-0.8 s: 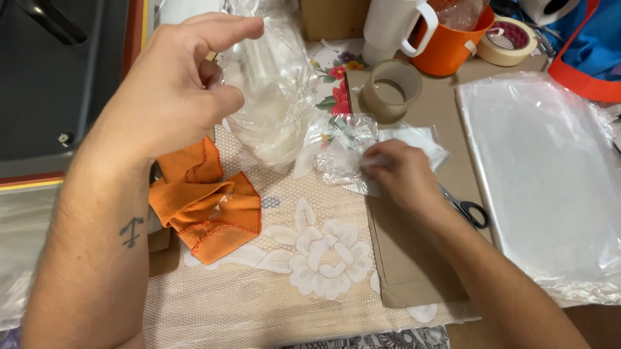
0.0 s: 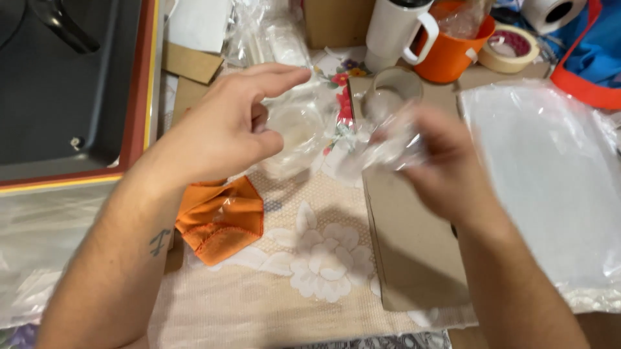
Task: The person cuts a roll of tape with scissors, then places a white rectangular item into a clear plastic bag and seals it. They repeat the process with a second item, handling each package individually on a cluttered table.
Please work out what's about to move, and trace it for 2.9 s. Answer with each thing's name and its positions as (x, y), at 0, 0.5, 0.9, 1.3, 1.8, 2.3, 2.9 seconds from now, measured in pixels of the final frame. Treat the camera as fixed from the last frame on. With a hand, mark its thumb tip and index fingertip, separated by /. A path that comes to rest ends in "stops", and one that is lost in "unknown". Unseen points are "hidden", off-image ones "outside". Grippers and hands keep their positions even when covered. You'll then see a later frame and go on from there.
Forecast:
clear plastic bag: (296, 131) (259, 132) (226, 133) (235, 135) (252, 134) (268, 171) (189, 137)
crumpled clear plastic scrap: (390, 143) (302, 131) hidden hidden hidden hidden hidden
small clear plastic scrap: hidden hidden hidden (348, 140) (366, 84) (246, 135) hidden
left hand: (269, 136)/(311, 77) (307, 167)/(345, 92) (167, 129)/(190, 48) (192, 125)/(213, 62) (209, 132)/(247, 86) (205, 148)/(246, 70) (136, 149)/(164, 65)
right hand: (376, 156)/(381, 141) (259, 145)/(261, 147) (334, 134)/(349, 120) (358, 135)/(357, 135) (357, 111)/(359, 99) (270, 128)/(235, 161) (353, 145)/(356, 154)

